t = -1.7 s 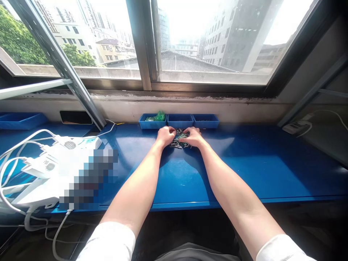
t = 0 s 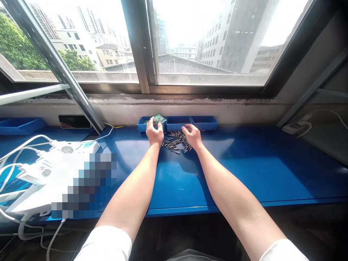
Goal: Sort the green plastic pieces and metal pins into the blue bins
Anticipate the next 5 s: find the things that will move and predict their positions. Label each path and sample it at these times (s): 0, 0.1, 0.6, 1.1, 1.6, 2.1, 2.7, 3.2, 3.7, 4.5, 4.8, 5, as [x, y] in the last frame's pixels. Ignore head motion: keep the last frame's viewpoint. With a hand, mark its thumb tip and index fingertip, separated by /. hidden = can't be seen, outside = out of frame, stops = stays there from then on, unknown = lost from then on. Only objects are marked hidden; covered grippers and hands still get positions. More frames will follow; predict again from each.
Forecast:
green plastic piece: [158, 119] [153, 117] [150, 122] hidden hidden hidden hidden hidden hidden hidden hidden hidden
metal pin: hidden hidden hidden hidden hidden [181, 132] [181, 130] [190, 124] [194, 123] hidden hidden hidden
left hand: [159, 122]/[154, 117] [158, 122]/[148, 115] [157, 128]/[152, 122] [175, 136]/[173, 136] [176, 137]/[175, 136] [180, 134]/[182, 134] [177, 132]/[179, 133] [171, 132]/[170, 128] [172, 134]/[172, 130] [176, 137]/[175, 136] stops
right hand: [183, 127]/[183, 127] [182, 127]/[183, 127] [182, 129]/[184, 127] [178, 137]/[179, 137] [179, 137]/[180, 137] [184, 128]/[184, 133] [183, 126]/[182, 130] [191, 125]/[192, 123] [193, 127]/[195, 122] [181, 136]/[181, 137] stops

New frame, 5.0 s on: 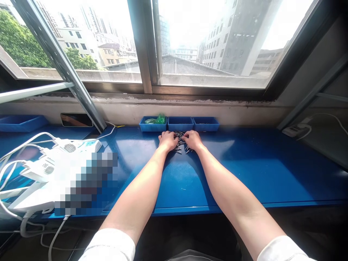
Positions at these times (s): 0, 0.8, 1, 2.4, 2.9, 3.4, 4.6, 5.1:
metal pin: hidden [183, 134] [184, 133] [183, 129] [196, 122] hidden hidden hidden
left hand: [178, 137]/[176, 136] [179, 134]/[180, 133] [181, 135]/[182, 134] [178, 131]/[179, 129] [173, 132]/[175, 131] [177, 135]/[177, 133] [178, 138]/[178, 140] [179, 133]/[180, 134]
right hand: [182, 137]/[183, 138] [184, 135]/[183, 136] [185, 133]/[184, 134] [188, 127]/[184, 129] [196, 125]/[200, 119] [185, 134]/[186, 133] [183, 135]/[182, 135] [184, 130]/[184, 135]

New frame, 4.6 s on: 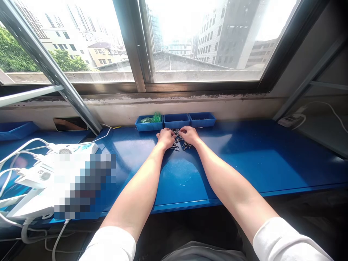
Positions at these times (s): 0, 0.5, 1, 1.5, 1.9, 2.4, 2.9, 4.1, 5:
metal pin: hidden [179, 129] [180, 127] [193, 117] hidden hidden hidden hidden hidden
metal pin: hidden hidden hidden hidden hidden hidden [181, 131] [180, 127] [191, 118]
left hand: [175, 136]/[175, 137] [176, 130]/[177, 131] [175, 129]/[176, 128] [166, 129]/[167, 128] [164, 130]/[166, 129] [166, 132]/[168, 131] [168, 131]/[169, 129] [175, 130]/[177, 130] [171, 132]/[171, 130]
right hand: [180, 132]/[179, 132] [180, 127]/[181, 132] [181, 126]/[180, 127] [196, 120]/[196, 117] [195, 122]/[198, 116] [182, 136]/[182, 136] [181, 130]/[181, 133] [181, 123]/[180, 129] [188, 125]/[192, 117]

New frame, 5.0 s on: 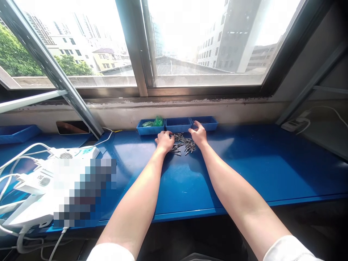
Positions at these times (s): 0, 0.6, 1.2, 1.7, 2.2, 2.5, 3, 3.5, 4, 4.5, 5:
left hand: [173, 136]/[173, 134] [175, 136]/[173, 136] [175, 136]/[175, 137] [175, 136]/[175, 137] [175, 137]/[175, 138] [175, 137]/[175, 137] [176, 137]/[175, 138] [176, 137]/[175, 137] [178, 135]/[180, 135] [174, 133]/[177, 136] [171, 132]/[172, 129]
right hand: [190, 129]/[195, 121] [185, 132]/[185, 130] [180, 140]/[178, 140] [181, 138]/[181, 139] [181, 138]/[181, 140] [181, 138]/[183, 139] [182, 138]/[181, 140] [183, 136]/[180, 136] [180, 133]/[181, 131] [180, 132]/[179, 133] [187, 129]/[184, 130]

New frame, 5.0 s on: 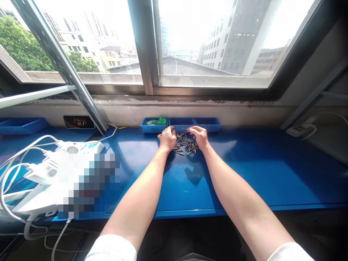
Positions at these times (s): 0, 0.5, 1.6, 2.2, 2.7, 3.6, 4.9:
metal pin: [185, 130] [198, 123] hidden hidden hidden hidden hidden
left hand: [174, 131]/[175, 128] [174, 135]/[176, 133] [188, 145]/[184, 136] [188, 143]/[184, 136] [187, 142]/[185, 137] [181, 134]/[183, 135] [171, 131]/[171, 134]
right hand: [190, 129]/[187, 130] [196, 127]/[199, 123] [185, 138]/[185, 138] [185, 138]/[184, 139] [185, 136]/[184, 137] [186, 129]/[184, 134] [186, 131]/[189, 125]

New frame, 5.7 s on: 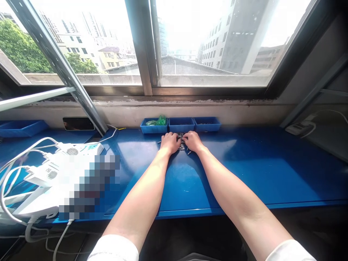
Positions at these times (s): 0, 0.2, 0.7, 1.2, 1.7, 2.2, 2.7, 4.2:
metal pin: hidden hidden [182, 132] [182, 131] [185, 126] [191, 122] hidden hidden
left hand: [181, 139]/[178, 138] [180, 137]/[178, 136] [182, 133]/[183, 132] [178, 132]/[182, 133] [175, 130]/[174, 128] [173, 133]/[174, 131] [174, 134]/[175, 132] [178, 137]/[178, 136]
right hand: [183, 137]/[182, 139] [184, 135]/[182, 136] [185, 129]/[184, 134] [184, 128]/[183, 135] [186, 127]/[186, 125] [187, 131]/[188, 123] [185, 135]/[188, 123] [185, 137]/[182, 136]

